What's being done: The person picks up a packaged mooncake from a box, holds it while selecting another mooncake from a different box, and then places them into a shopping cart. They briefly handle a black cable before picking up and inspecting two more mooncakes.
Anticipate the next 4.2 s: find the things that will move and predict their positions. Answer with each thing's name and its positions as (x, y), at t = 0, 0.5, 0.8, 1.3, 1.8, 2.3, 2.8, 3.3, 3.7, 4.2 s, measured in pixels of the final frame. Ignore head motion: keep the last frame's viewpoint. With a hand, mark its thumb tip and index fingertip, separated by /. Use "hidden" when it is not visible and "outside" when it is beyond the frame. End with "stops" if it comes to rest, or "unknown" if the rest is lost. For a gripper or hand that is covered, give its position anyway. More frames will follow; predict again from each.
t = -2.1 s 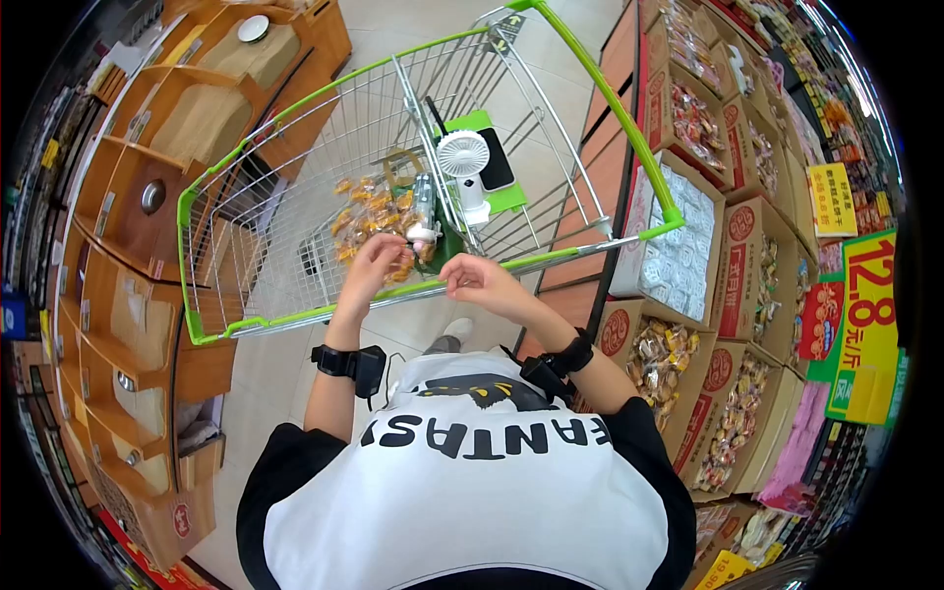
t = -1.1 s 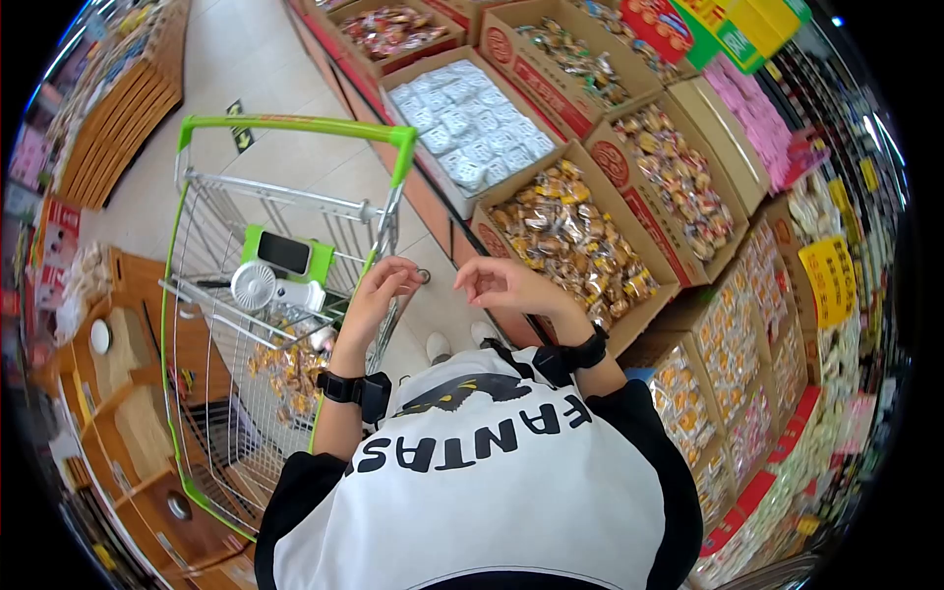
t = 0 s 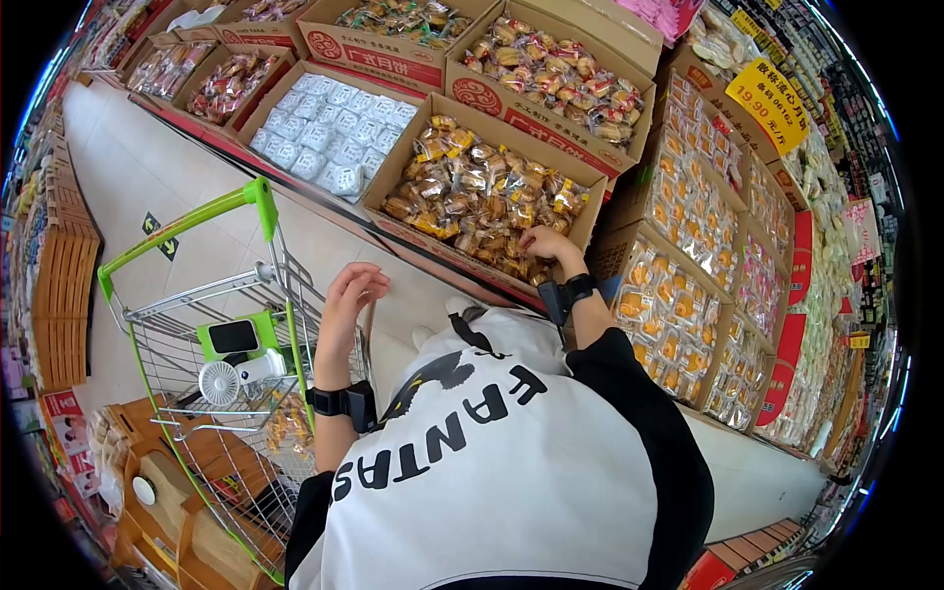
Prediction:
yellow-label wrapped mooncake: hidden (532, 254) (480, 224) (422, 284) (409, 283) (402, 289) (401, 289) (403, 289) (396, 287) (375, 277)
yellow-label wrapped mooncake: hidden hidden hidden hidden hidden hidden hidden hidden (543, 241) (483, 222)
left hand: (365, 272)/(377, 267) (366, 276)/(377, 272) (379, 269)/(396, 266) (401, 287)/(412, 273) (394, 286)/(395, 268) (389, 293)/(386, 275) (388, 292)/(387, 272) (390, 292)/(390, 273) (385, 295)/(380, 274) (358, 284)/(360, 261)
right hand: (526, 253)/(520, 244) (531, 240)/(528, 236) (503, 216)/(502, 212) (449, 285)/(444, 281) (465, 281)/(449, 267) (539, 270)/(532, 257) (540, 275)/(535, 260) (540, 265)/(537, 261) (558, 233)/(558, 232) (510, 207)/(514, 212)

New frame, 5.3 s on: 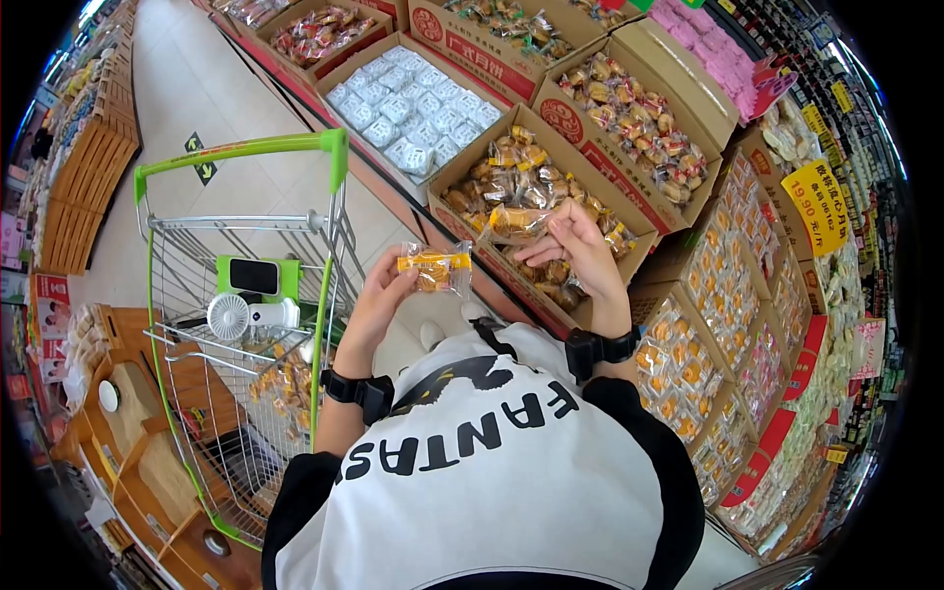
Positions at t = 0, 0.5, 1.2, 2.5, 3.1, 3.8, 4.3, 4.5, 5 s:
yellow-label wrapped mooncake: (434, 268) (436, 269) (431, 264) (414, 264) (372, 276) (259, 397) (279, 436) (295, 438) hidden
yellow-label wrapped mooncake: (516, 224) (516, 220) (521, 227) (494, 226) (389, 250) (264, 378) (277, 420) (295, 422) hidden
left hand: (415, 266)/(422, 248) (416, 268)/(420, 248) (418, 269)/(415, 239) (404, 268)/(394, 252) (367, 289)/(343, 287) (272, 396)/(248, 392) (286, 443)/(276, 436) (287, 445)/(288, 435) (252, 456)/(249, 450)
right hand: (555, 213)/(554, 224) (553, 221)/(556, 215) (525, 230)/(527, 207) (498, 236)/(501, 192) (397, 251)/(395, 226) (283, 396)/(243, 363) (288, 428)/(260, 408) (297, 429)/(277, 404) (277, 431)/(253, 409)

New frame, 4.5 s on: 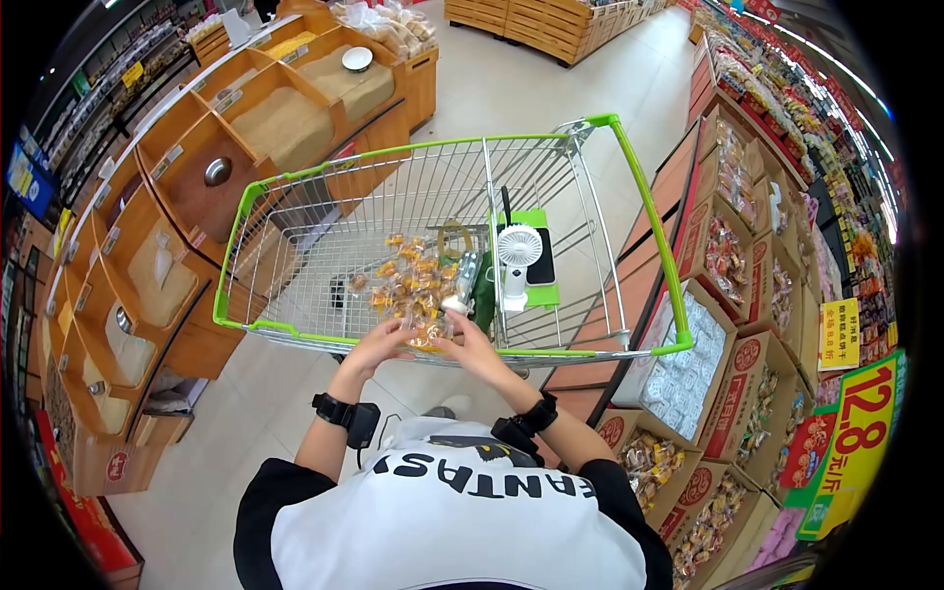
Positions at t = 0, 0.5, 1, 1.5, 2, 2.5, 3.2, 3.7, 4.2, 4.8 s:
left hand: (416, 327)/(420, 323) (386, 277)/(381, 266) (479, 316)/(488, 318) (576, 380)/(581, 384) (615, 433)/(615, 439) (600, 446)/(594, 454) unknown
right hand: (435, 337)/(447, 308) (433, 317)/(443, 284) (505, 381)/(495, 366) (600, 424)/(593, 414) (631, 499)/(624, 496) (618, 539)/(611, 538) (622, 521)/(616, 519) (629, 521)/(622, 519) (625, 517)/(620, 514) (617, 518)/(614, 516)

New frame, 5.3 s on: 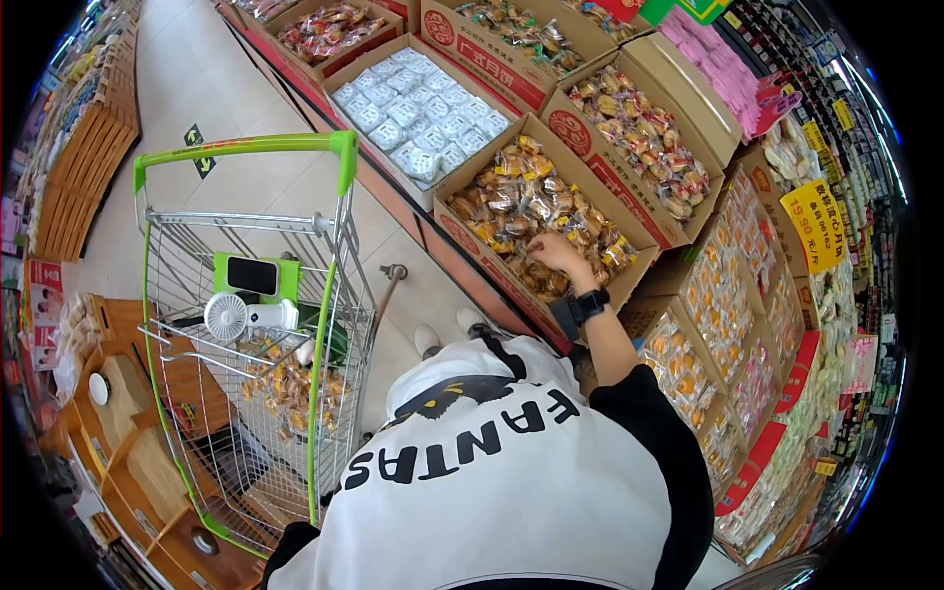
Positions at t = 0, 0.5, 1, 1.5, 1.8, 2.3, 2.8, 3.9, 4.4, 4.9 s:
yellow-label wrapped mooncake: hidden (527, 264) (502, 248) (463, 269) (466, 279) (430, 274) (412, 273) (411, 277) (412, 276) (404, 274)
yellow-label wrapped mooncake: hidden hidden hidden hidden hidden hidden (510, 238) (520, 223) (504, 238) (421, 258)
right hand: (529, 253)/(528, 244) (527, 258)/(532, 253) (534, 247)/(539, 243) (489, 270)/(481, 245) (481, 287)/(475, 259) (521, 222)/(516, 214) (506, 251)/(507, 235) (544, 233)/(544, 229) (532, 246)/(531, 239) (459, 275)/(448, 271)

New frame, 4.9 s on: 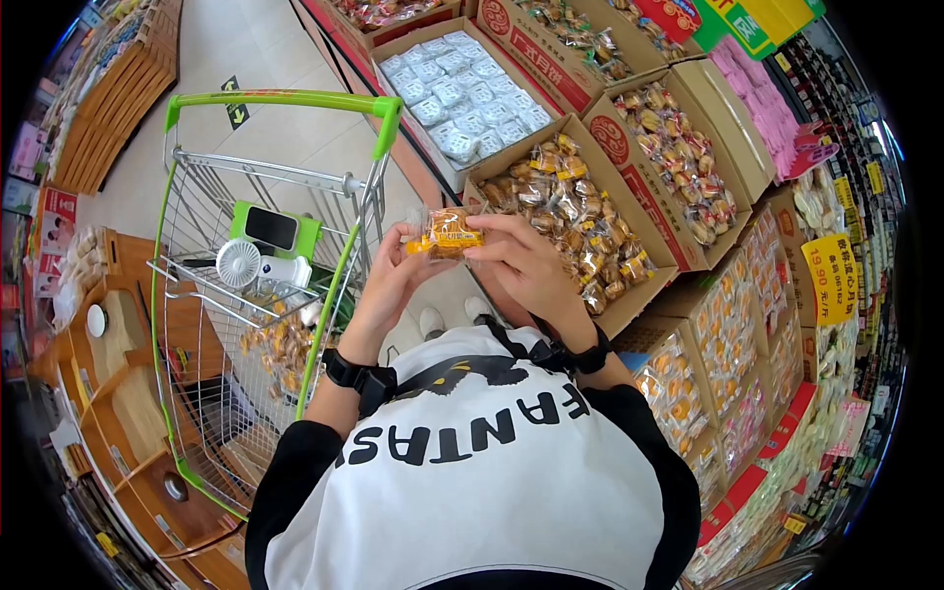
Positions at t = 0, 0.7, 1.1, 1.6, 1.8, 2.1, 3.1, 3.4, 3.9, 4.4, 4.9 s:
yellow-label wrapped mooncake: (429, 245) (423, 247) (439, 249) (461, 247) (459, 249) (459, 255) (412, 269) (357, 303) (293, 382) (280, 396) hidden
yellow-label wrapped mooncake: (451, 230) (433, 231) (443, 226) (463, 222) (462, 222) (459, 230) (408, 248) (348, 283) (288, 374) (274, 390) hidden
left hand: (429, 247)/(428, 227) (429, 254)/(418, 213) (440, 266)/(416, 210) (425, 266)/(413, 224) (427, 265)/(426, 245) (430, 271)/(428, 251) (379, 278)/(372, 276) (347, 321)/(313, 301) (277, 390)/(262, 382) (265, 405)/(270, 401) (249, 390)/(248, 381)
right hand: (485, 254)/(476, 247) (474, 265)/(457, 255) (457, 272)/(462, 204) (461, 265)/(472, 200) (460, 264)/(471, 200) (455, 273)/(465, 209) (409, 288)/(407, 231) (362, 319)/(347, 266) (308, 370)/(290, 345) (282, 384)/(270, 368) (300, 374)/(284, 372)

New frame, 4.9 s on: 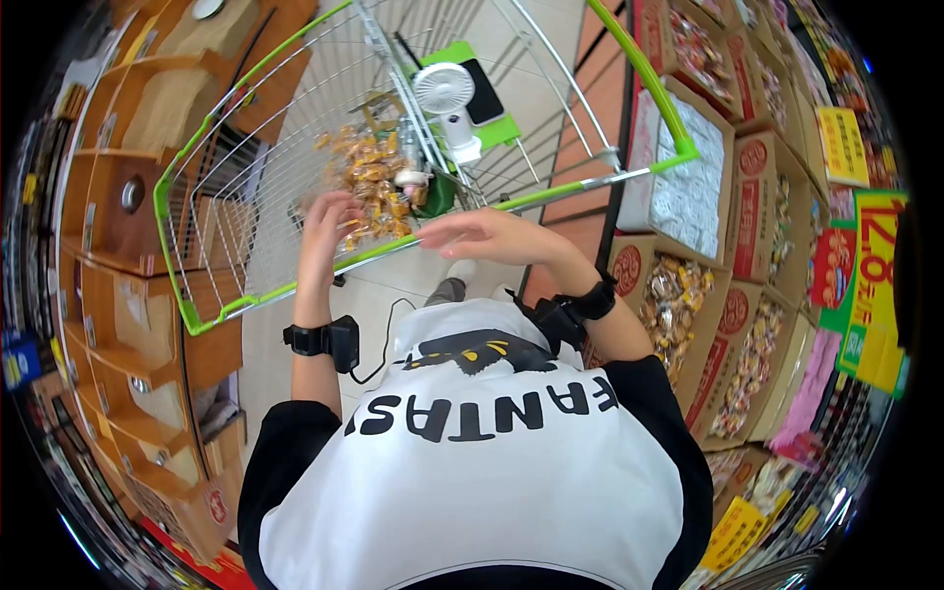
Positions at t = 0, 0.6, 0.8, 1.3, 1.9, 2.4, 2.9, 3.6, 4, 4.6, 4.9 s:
yellow-label wrapped mooncake: hidden hidden hidden hidden hidden hidden hidden (650, 365) (653, 334) (651, 328) (653, 326)
left hand: (341, 198)/(344, 188) (544, 208)/(556, 210) (596, 230)/(602, 236) (655, 280)/(655, 288) unknown
right hand: (446, 249)/(421, 227) (635, 282)/(626, 260) (663, 313)/(657, 292) (674, 374)/(677, 364) (610, 374)/(613, 372) (600, 384)/(605, 377) (602, 385)/(602, 381) (656, 380)/(657, 381) (684, 354)/(681, 350) (670, 341)/(671, 338) (668, 339)/(666, 342)

